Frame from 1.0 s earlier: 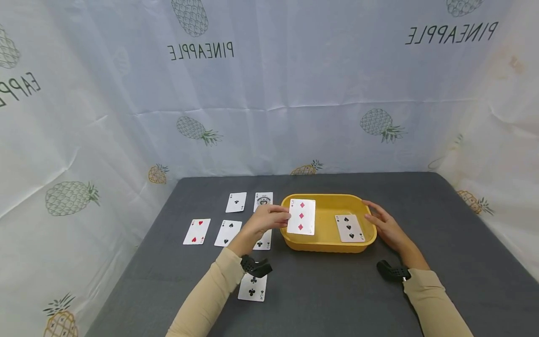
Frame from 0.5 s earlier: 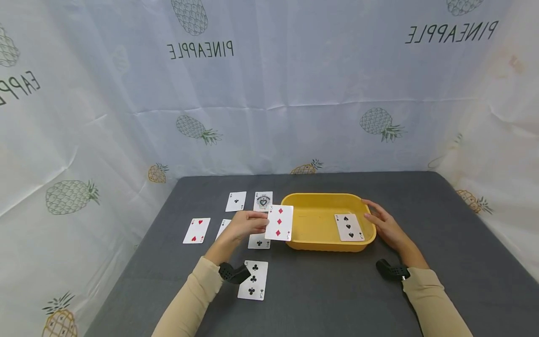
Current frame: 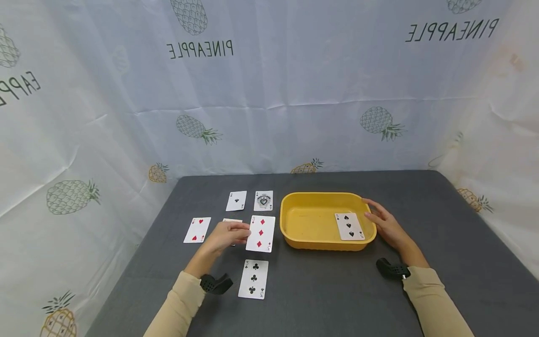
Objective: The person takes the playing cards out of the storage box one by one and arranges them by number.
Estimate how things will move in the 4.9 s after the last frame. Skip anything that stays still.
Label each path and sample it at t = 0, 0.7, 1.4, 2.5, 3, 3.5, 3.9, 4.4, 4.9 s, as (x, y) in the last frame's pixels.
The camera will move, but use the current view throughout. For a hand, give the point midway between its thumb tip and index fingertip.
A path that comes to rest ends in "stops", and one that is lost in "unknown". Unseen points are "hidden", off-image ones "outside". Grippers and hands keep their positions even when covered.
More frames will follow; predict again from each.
three of diamonds playing card: (261, 233) (240, 251) (222, 263) (216, 272) stops
left hand: (249, 233) (229, 252) (210, 265) (203, 273) (206, 263) (227, 244) (251, 234) (287, 227) (314, 222)

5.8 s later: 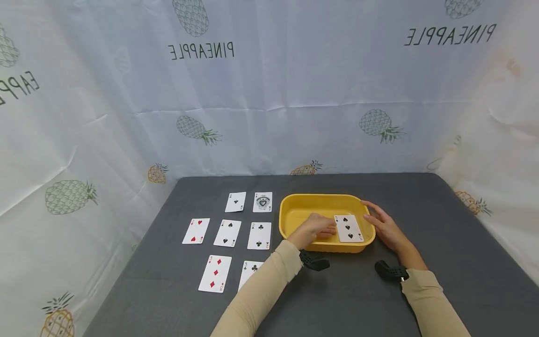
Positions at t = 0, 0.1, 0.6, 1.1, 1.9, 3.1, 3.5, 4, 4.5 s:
three of spades playing card: (349, 228) (348, 228) (350, 226) (349, 224) (343, 215) (298, 210) (284, 212) (265, 214) (245, 224)
left hand: (337, 226) (339, 226) (345, 225) (346, 228) (336, 217) (287, 210) (273, 212) (253, 216) (232, 225)

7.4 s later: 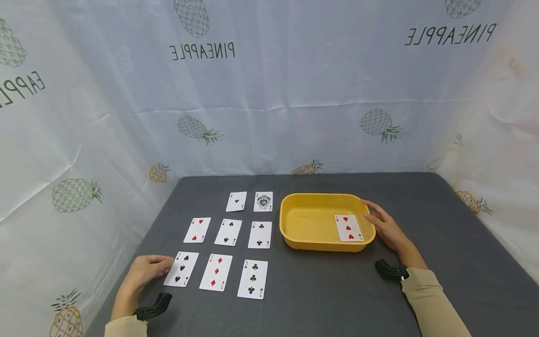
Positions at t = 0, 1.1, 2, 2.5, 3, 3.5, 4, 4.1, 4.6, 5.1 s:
left hand: (168, 265) (226, 237) (276, 226) (304, 224) (330, 222) (335, 221) (343, 223) (345, 225) (346, 228) (342, 220)

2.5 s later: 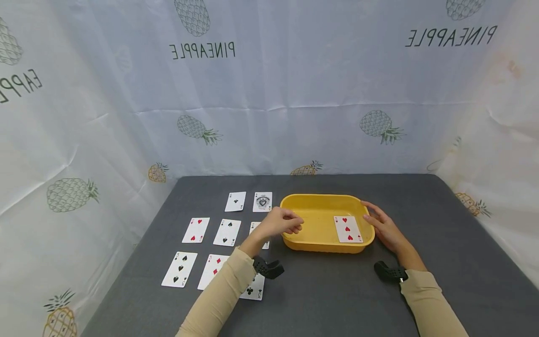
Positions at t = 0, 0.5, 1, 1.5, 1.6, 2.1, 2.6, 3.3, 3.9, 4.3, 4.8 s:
three of hearts playing card: (348, 229) (348, 229) (348, 229) (350, 228) (350, 228) (350, 227) (349, 219) (336, 212) (314, 208) (295, 207) (273, 209)
left hand: (303, 225) (329, 223) (334, 222) (343, 224) (345, 226) (346, 229) (342, 221) (328, 213) (304, 207) (285, 205) (262, 207)

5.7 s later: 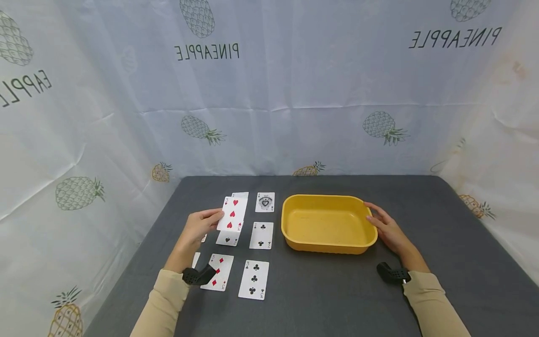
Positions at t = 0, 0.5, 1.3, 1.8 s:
three of hearts playing card: (232, 214) (206, 225) (165, 249) (155, 262)
left hand: (220, 214) (193, 226) (150, 249) (144, 263)

